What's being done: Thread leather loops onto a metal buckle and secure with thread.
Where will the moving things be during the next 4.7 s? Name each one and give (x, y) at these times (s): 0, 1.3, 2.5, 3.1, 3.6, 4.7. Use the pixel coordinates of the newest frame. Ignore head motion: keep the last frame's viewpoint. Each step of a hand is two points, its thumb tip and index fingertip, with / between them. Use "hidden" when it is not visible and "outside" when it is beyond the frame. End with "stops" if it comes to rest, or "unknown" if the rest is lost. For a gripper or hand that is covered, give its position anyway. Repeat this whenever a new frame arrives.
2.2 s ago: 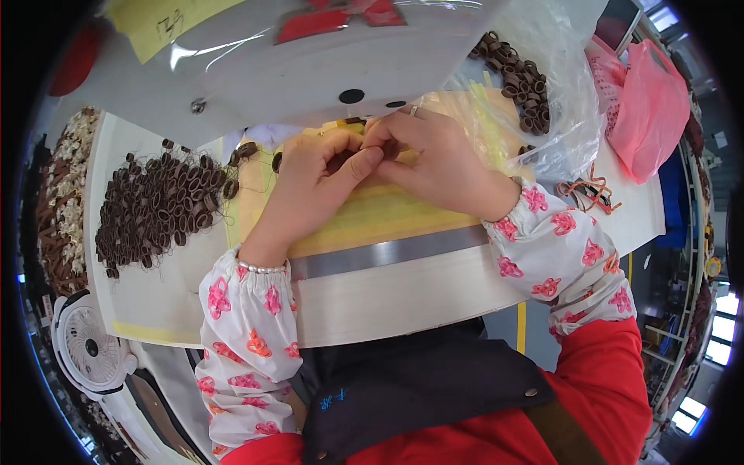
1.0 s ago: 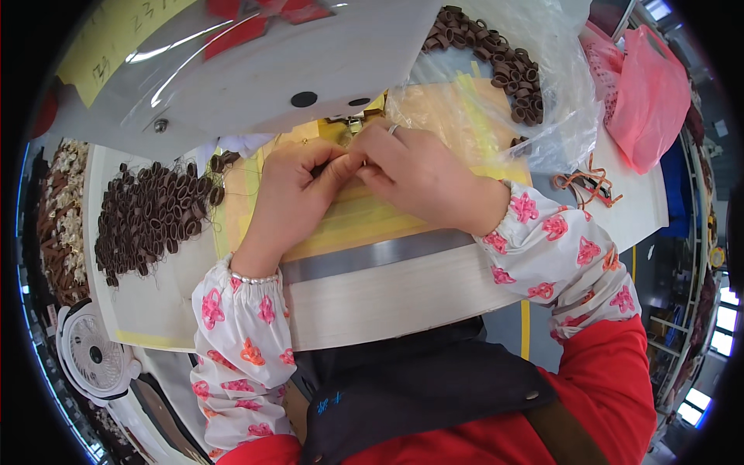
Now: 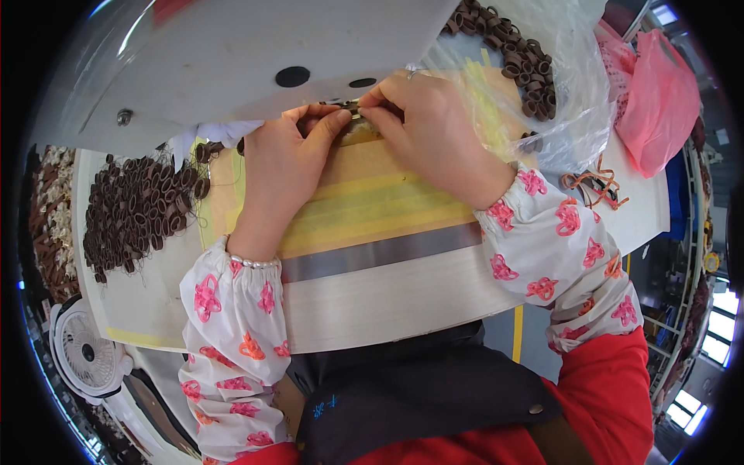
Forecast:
brown leather loop: (352, 110) (348, 108) (225, 180) stops
brown leather loop: hidden hidden (358, 135) (353, 117) (355, 116) (348, 109)
left hand: (344, 114)/(329, 117) (343, 114)/(326, 122) (345, 148)/(346, 130) (339, 122)/(327, 127) (344, 120)/(325, 142) (343, 122)/(325, 135)
right hand: (371, 108)/(378, 105) (371, 107)/(387, 104) (363, 137)/(368, 127) (377, 110)/(382, 107) (378, 112)/(387, 106) (369, 108)/(382, 102)

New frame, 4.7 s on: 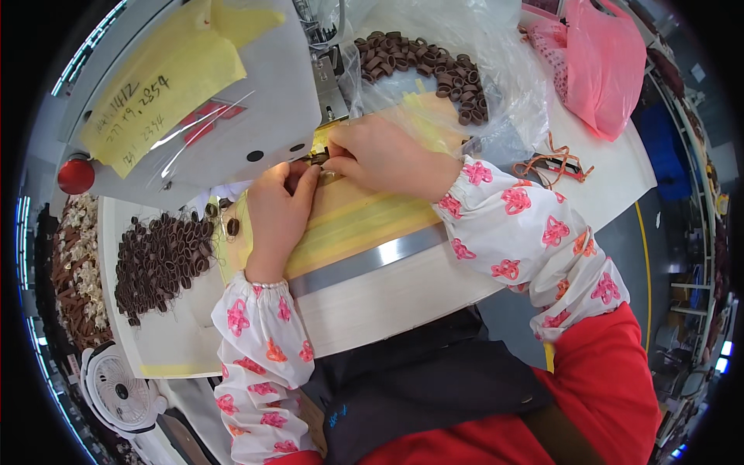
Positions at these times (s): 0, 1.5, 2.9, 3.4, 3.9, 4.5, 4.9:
brown leather loop: (319, 159) (249, 207) (249, 207) hidden hidden hidden hidden
brown leather loop: hidden (318, 188) (326, 161) (327, 162) (324, 164) (323, 156) (286, 186)
left hand: (316, 170)/(307, 182) (330, 192)/(322, 186) (322, 168)/(313, 170) (320, 164)/(311, 168) (317, 166)/(309, 171) (318, 164)/(306, 173) (328, 208)/(333, 197)
right hand: (335, 155)/(344, 148) (338, 196)/(318, 178) (339, 158)/(340, 154) (336, 155)/(341, 148) (336, 154)/(342, 149) (335, 154)/(347, 148) (331, 181)/(338, 174)

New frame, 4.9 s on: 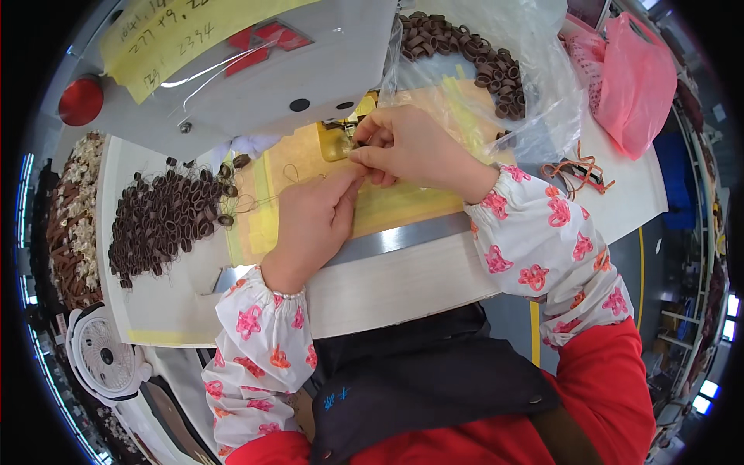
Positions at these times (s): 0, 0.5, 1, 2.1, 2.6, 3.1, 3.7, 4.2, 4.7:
brown leather loop: (308, 152) (247, 195) (247, 195) (247, 195) (247, 195) (247, 195) hidden hidden hidden
brown leather loop: hidden (369, 162) (351, 138) (352, 134) (348, 131) (345, 133) (305, 151) (270, 169) hidden
brown leather loop: hidden hidden hidden hidden hidden hidden (482, 78) (362, 135) (349, 154)
left hand: (352, 180)/(358, 170) (346, 159)/(347, 151) (345, 146)/(334, 144) (343, 135)/(325, 158) (340, 134)/(324, 158) (343, 155)/(327, 164) (311, 164)/(304, 133) (333, 149)/(330, 144) (345, 164)/(341, 150)
right hand: (358, 152)/(365, 147) (372, 173)/(373, 166) (360, 137)/(365, 126) (368, 126)/(376, 122) (362, 129)/(373, 126) (373, 116)/(380, 108) (481, 78)/(481, 71) (377, 139)/(384, 133) (360, 164)/(360, 149)

